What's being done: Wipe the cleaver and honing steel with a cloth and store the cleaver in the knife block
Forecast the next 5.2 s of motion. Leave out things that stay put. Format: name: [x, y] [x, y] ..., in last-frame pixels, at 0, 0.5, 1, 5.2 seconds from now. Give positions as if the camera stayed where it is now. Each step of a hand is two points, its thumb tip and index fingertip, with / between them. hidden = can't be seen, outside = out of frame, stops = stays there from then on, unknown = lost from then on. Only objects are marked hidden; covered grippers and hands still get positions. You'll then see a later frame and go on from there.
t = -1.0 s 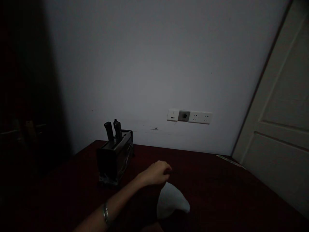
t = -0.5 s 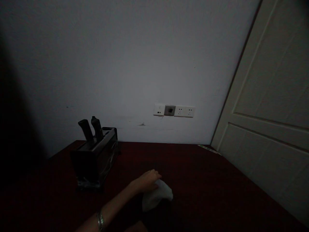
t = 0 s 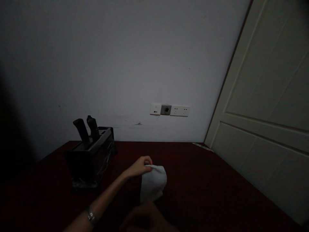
black and white cloth: [153, 183] [151, 168] [150, 173] hidden
black knife block: [91, 160] [91, 160] [91, 160] [145, 151]
black-handled cleaver: [82, 130] [82, 130] [82, 130] [140, 120]
left hand: [150, 170]/[152, 167] [146, 156]/[149, 148] [141, 158]/[145, 156] [141, 126]/[146, 131]
right hand: [130, 229]/[124, 221] [162, 172]/[157, 167] [161, 170]/[158, 170] [153, 127]/[148, 128]

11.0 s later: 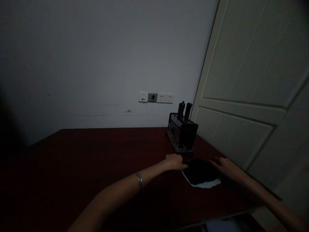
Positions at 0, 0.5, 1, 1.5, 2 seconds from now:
black and white cloth: [201, 173] [186, 169] [120, 153] [60, 186] [66, 188]
left hand: [189, 168]/[180, 167] [173, 161]/[171, 164] [109, 141]/[109, 144] [50, 172]/[58, 162] [59, 192]/[74, 175]

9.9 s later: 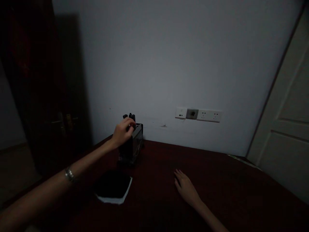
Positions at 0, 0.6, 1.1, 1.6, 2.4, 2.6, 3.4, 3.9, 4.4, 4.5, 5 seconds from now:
black-handled cleaver: [126, 118] [126, 123] [126, 123] [127, 123] [126, 120] [126, 119] [123, 114] [123, 111] [120, 105] [119, 104] [131, 105]
left hand: [132, 128]/[137, 127] [127, 124]/[128, 120] [129, 125]/[129, 123] [128, 125]/[129, 124] [127, 119]/[128, 117] [127, 117]/[128, 116] [125, 106]/[126, 105] [124, 100]/[126, 99] [121, 91]/[122, 91] [120, 89]/[121, 88] [134, 88]/[136, 88]
right hand: [176, 180]/[174, 173] [175, 181]/[173, 174] [175, 181]/[173, 174] [175, 181]/[173, 174] [175, 181]/[173, 174] [175, 181]/[173, 174] [175, 181]/[173, 173] [175, 181]/[173, 174] [175, 181]/[173, 174] [176, 181]/[173, 174] [182, 155]/[180, 154]

